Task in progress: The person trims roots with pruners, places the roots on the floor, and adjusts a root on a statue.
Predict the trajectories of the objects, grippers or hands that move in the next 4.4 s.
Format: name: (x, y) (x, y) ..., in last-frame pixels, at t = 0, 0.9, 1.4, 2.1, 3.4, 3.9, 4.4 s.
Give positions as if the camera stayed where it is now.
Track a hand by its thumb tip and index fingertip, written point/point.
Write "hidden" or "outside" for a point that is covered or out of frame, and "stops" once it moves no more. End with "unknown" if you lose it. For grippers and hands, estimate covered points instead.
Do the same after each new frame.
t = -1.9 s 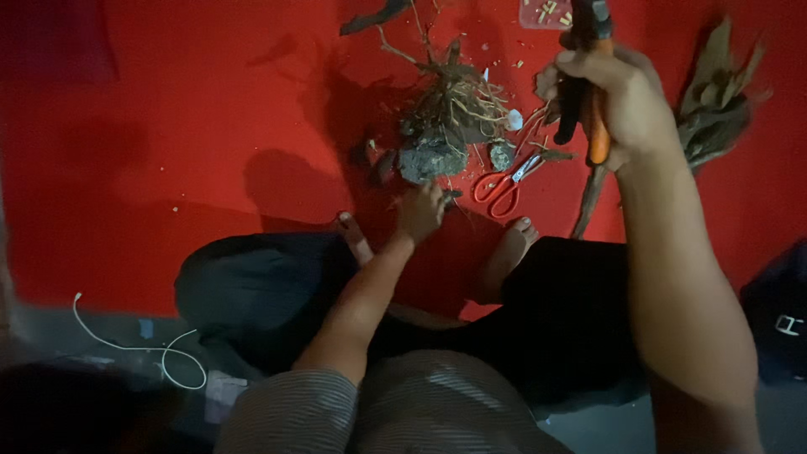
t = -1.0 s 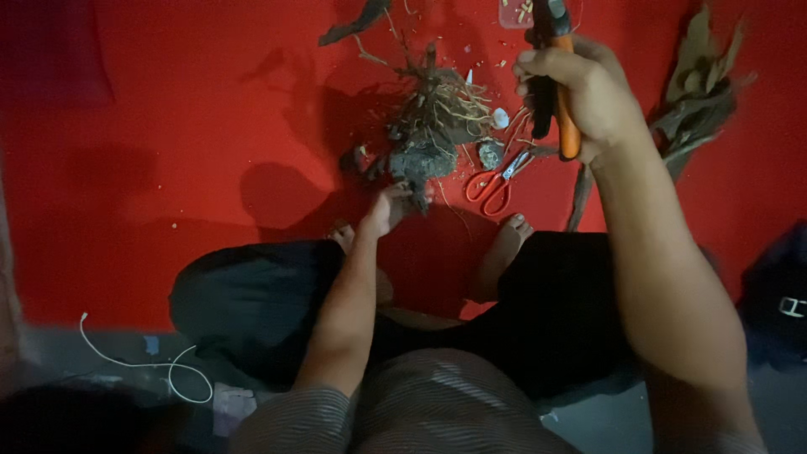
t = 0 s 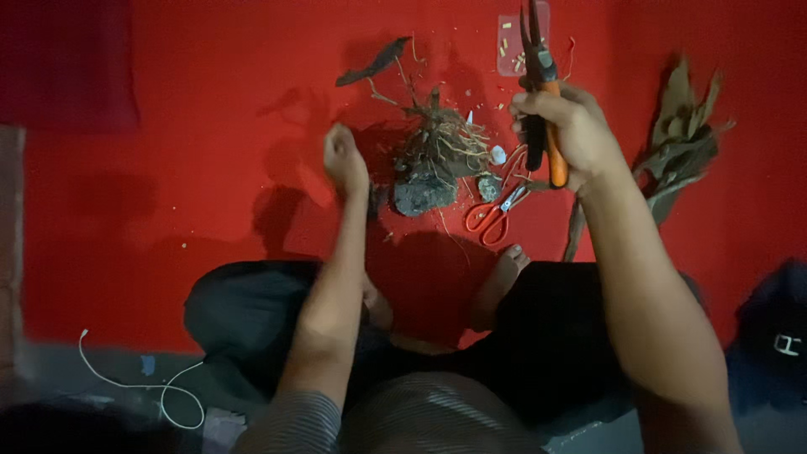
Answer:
long flat dark bark piece: (376, 62) (358, 57) (360, 62) (368, 59) (370, 49) (376, 73) (371, 84)
left hand: (341, 130)/(341, 126) (347, 71)/(341, 73) (361, 77)/(347, 76) (375, 82)/(358, 78) (361, 77)/(357, 72) (361, 70)/(365, 62) (363, 63)/(369, 48)

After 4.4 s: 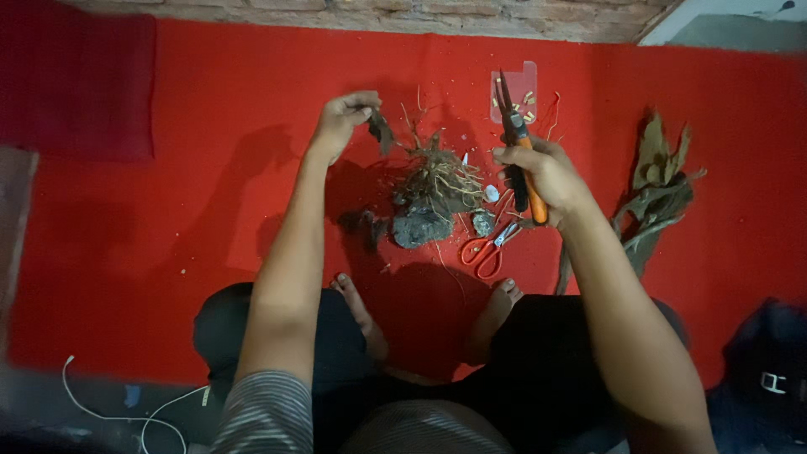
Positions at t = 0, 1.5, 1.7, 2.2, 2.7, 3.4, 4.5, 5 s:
long flat dark bark piece: (380, 129) (360, 142) (359, 141) (371, 137) (372, 136) stops
left hand: (371, 110)/(377, 97) (370, 119)/(364, 120) (368, 120)/(353, 124) (364, 123)/(357, 135) (362, 119)/(361, 131) stops

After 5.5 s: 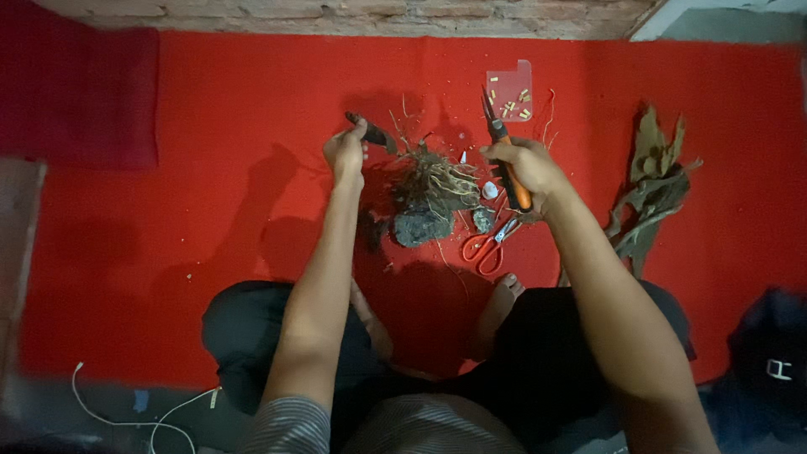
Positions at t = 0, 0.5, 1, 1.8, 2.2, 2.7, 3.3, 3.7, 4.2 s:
orange and black pruners: (502, 143) (512, 137) (536, 124) (573, 208) (576, 174) (567, 201) (550, 222) stops
left hand: (362, 122)/(362, 136) (365, 123)/(364, 135) (366, 126)/(364, 138) (357, 163)/(362, 168) (394, 205)/(391, 205) (407, 199)/(403, 196) (402, 201)/(400, 197) (395, 215)/(395, 206) (414, 261)/(410, 258)
right hand: (484, 155)/(487, 153) (492, 150)/(493, 149) (506, 137)/(513, 123) (528, 184)/(540, 190) (550, 179)/(568, 187) (538, 205)/(548, 224) (521, 173)/(535, 165) (445, 167)/(442, 146) (413, 168)/(415, 162)

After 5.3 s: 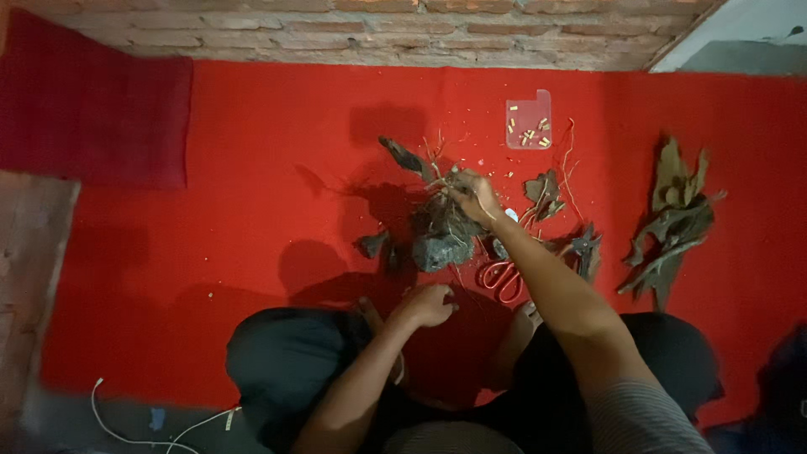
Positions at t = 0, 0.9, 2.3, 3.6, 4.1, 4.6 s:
root tree sculpture on a wood base: (449, 211) (436, 161) (465, 177) (445, 181) (428, 178) (431, 194)
long flat dark bark piece: (406, 158) (393, 42) (500, 3) outside (555, 11) (644, 73)
left hand: (453, 305)/(452, 296) (447, 241)/(429, 214) (464, 258)/(414, 226) (412, 241)/(401, 229) (399, 239)/(339, 201) (407, 260)/(324, 200)
right hand: (445, 191)/(448, 189) (445, 138)/(450, 139) (496, 149)/(507, 138) (476, 164)/(490, 154) (721, 63)/(740, 24) (649, 110)/(649, 74)

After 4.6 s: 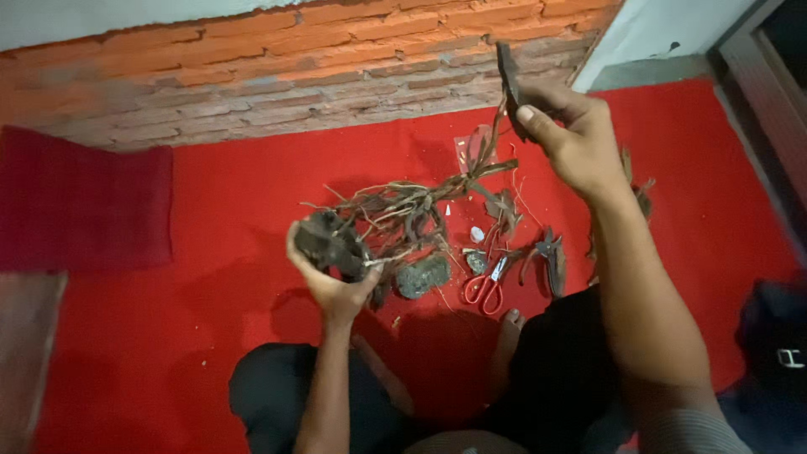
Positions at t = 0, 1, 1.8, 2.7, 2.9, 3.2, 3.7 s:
root tree sculpture on a wood base: (391, 214) (362, 230) (361, 239) (378, 235) (380, 235) (385, 236) (389, 235)
long flat dark bark piece: (511, 88) (511, 128) (514, 133) (523, 131) (519, 131) (516, 133) (513, 138)
left hand: (375, 265)/(297, 226) (367, 283)/(299, 267) (383, 287)/(300, 272) (400, 290)/(303, 259) (402, 284)/(301, 253) (393, 283)/(292, 241) (381, 282)/(292, 229)
right hand: (520, 112)/(512, 88) (517, 140)/(512, 128) (517, 135)/(514, 132) (541, 129)/(520, 128) (536, 132)/(518, 125) (527, 139)/(512, 129) (522, 139)/(506, 131)

